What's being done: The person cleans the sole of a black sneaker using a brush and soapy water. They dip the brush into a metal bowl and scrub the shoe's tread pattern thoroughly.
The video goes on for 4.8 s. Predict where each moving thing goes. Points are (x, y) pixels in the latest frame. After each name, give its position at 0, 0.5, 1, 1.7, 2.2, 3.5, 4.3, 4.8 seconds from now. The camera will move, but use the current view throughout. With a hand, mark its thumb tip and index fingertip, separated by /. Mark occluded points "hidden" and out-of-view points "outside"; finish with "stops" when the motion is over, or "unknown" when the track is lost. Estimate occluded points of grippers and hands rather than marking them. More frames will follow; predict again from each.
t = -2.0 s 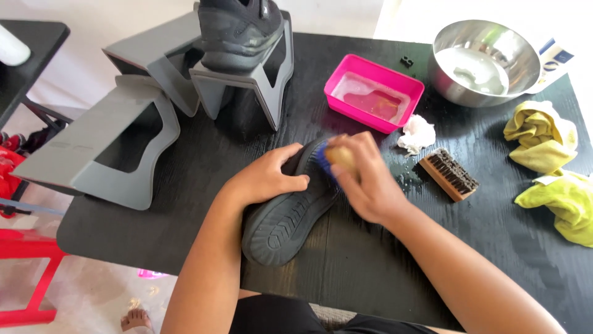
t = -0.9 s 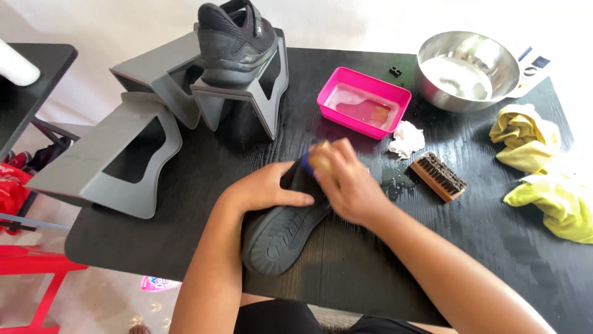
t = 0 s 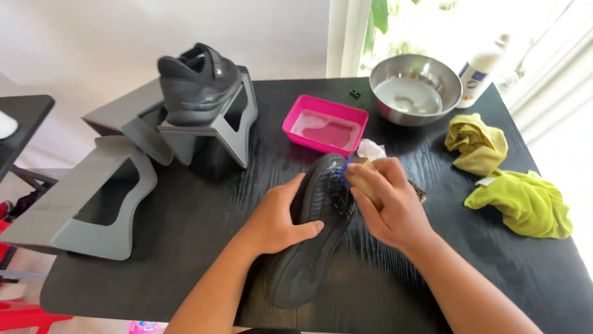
black sneaker with wet treaded sole: (312, 230) (308, 228) (308, 231) (312, 240) (306, 242) (276, 206) (285, 216) (298, 233)
wooden brush with blue bristles: (365, 184) (332, 208) (358, 189) (363, 184) (353, 196) (375, 132) (407, 137) (354, 180)
left hand: (321, 223)/(324, 192) (316, 224)/(314, 203) (315, 223)/(317, 199) (323, 233)/(325, 210) (319, 237)/(324, 213) (278, 190)/(279, 168) (288, 204)/(291, 172) (304, 222)/(313, 189)
right hand: (358, 189)/(349, 165) (338, 227)/(318, 218) (358, 196)/(347, 174) (361, 188)/(353, 166) (352, 205)/(346, 179) (377, 117)/(377, 121) (409, 120)/(414, 108) (347, 184)/(342, 169)

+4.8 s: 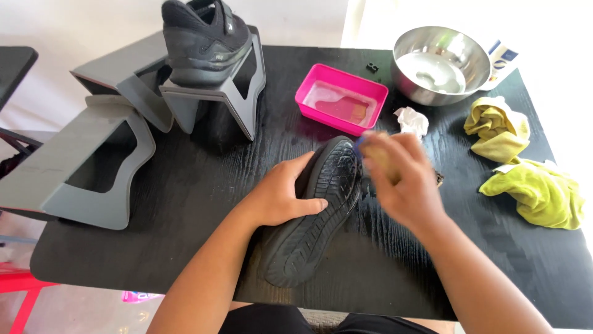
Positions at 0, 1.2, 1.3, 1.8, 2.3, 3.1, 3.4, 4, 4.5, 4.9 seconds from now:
black sneaker with wet treaded sole: (313, 212) (319, 216) (321, 218) (324, 215) (323, 221) (325, 213) (323, 216) (320, 213) (322, 214) (325, 214)
wooden brush with blue bristles: (378, 159) (352, 192) (365, 176) (376, 169) (365, 173) (390, 154) (367, 174) (355, 192) (381, 162) (392, 158)
left hand: (322, 201)/(331, 167) (327, 208)/(332, 179) (328, 205)/(335, 176) (336, 208)/(340, 181) (340, 215)/(338, 190) (336, 211)/(339, 185) (336, 209)/(334, 185) (330, 205)/(329, 180) (334, 207)/(334, 183) (336, 208)/(336, 184)
right hand: (370, 163)/(366, 146) (345, 207)/(338, 186) (360, 179)/(349, 176) (374, 174)/(361, 164) (362, 183)/(354, 179) (383, 156)/(379, 140) (360, 183)/(360, 179) (355, 211)/(350, 211) (377, 167)/(365, 142) (386, 162)/(383, 135)

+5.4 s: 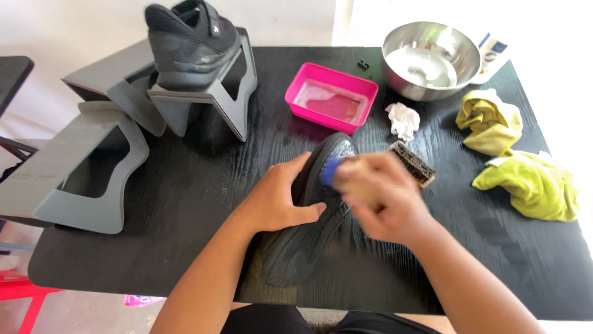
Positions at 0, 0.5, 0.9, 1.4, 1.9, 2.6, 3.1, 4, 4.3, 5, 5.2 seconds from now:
wooden brush with blue bristles: (348, 182) (358, 164) (370, 160) (355, 174) (361, 159) (369, 155) (344, 193) (344, 188) (343, 187) (351, 182) (379, 158)
left hand: (322, 200)/(325, 177) (322, 203)/(321, 177) (326, 206)/(325, 178) (325, 209)/(327, 168) (323, 210)/(326, 167) (325, 210)/(329, 169) (317, 201)/(318, 143) (314, 200)/(317, 150) (316, 200)/(317, 145) (320, 215)/(325, 172) (322, 217)/(328, 173)
right hand: (348, 198)/(344, 175) (358, 171)/(347, 159) (363, 168)/(361, 143) (356, 189)/(355, 168) (356, 165)/(354, 152) (365, 161)/(365, 149) (340, 207)/(323, 188) (342, 201)/(325, 183) (345, 198)/(325, 182) (353, 197)/(345, 191) (372, 168)/(383, 145)

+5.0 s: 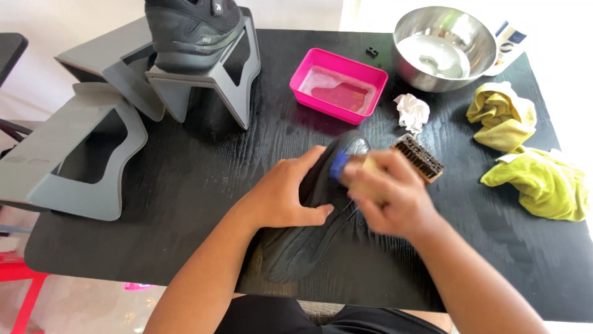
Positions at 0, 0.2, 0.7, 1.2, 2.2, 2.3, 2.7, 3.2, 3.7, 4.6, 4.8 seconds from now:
wooden brush with blue bristles: (358, 175) (390, 151) (349, 183) (362, 162) (389, 148) (395, 154) (395, 161) (384, 152) (384, 157) (361, 181) (382, 159)
left hand: (325, 208)/(331, 163) (327, 210)/(335, 165) (323, 200)/(329, 155) (324, 194)/(328, 144) (325, 213)/(343, 164) (326, 213)/(345, 163) (322, 209)/(340, 158) (324, 205)/(338, 157) (324, 201)/(334, 149) (328, 198)/(336, 144) (327, 196)/(333, 144)
right hand: (360, 191)/(352, 184) (382, 161)/(394, 137) (343, 199)/(338, 177) (356, 169)/(356, 142) (382, 152)/(384, 126) (388, 161)/(394, 131) (387, 165)/(393, 134) (377, 154)/(375, 133) (376, 165)/(383, 140) (354, 195)/(347, 161) (378, 172)/(374, 135)

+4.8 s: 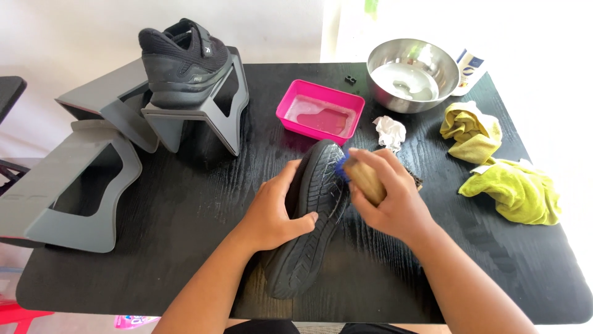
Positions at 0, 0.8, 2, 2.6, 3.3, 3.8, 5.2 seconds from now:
wooden brush with blue bristles: (361, 176) (355, 198) (347, 192) (338, 205) (358, 196) (347, 196) (349, 202)
left hand: (313, 214)/(316, 165) (317, 223)/(323, 176) (311, 216)/(312, 169) (317, 216)/(319, 161) (314, 217)/(319, 166) (314, 210)/(316, 164) (319, 222)/(328, 177)
right hand: (359, 189)/(351, 155) (348, 215)/(344, 206) (348, 198)/(333, 180) (332, 214)/(322, 191) (352, 192)/(351, 168) (342, 208)/(332, 192) (354, 184)/(351, 168)

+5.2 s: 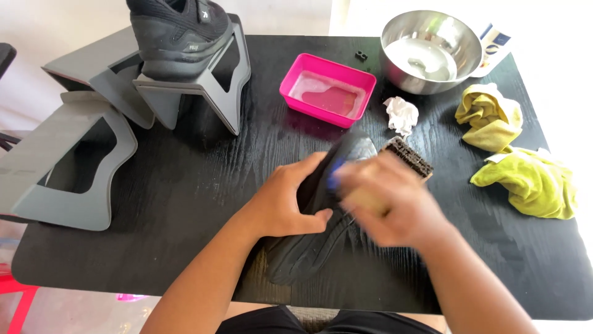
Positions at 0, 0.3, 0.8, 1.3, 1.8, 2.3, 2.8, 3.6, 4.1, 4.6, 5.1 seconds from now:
black sneaker with wet treaded sole: (315, 211) (318, 206) (313, 204) (312, 204) (307, 201) (311, 204) (312, 214) (312, 213) (314, 211) (311, 206) (310, 200)
wooden brush with blue bristles: (357, 189) (389, 153) (350, 187) (372, 172) (353, 173) (358, 187) (359, 180) (363, 170) (387, 157) (348, 197) (364, 167)
left hand: (323, 209)/(335, 161) (327, 208)/(340, 158) (316, 200)/(324, 146) (320, 204)/(326, 145) (315, 198)/(318, 139) (318, 201)/(323, 141) (319, 211)/(333, 161) (321, 214)/(332, 163) (320, 207)/(331, 155) (318, 203)/(327, 147) (320, 201)/(323, 141)
right hand: (363, 170)/(361, 152) (377, 162)/(381, 138) (347, 201)/(334, 197) (363, 182)/(359, 170) (349, 182)/(336, 165) (352, 196)/(342, 188) (344, 191)/(344, 165) (356, 176)/(348, 157) (373, 164)/(380, 125) (336, 213)/(334, 201) (359, 176)/(355, 152)

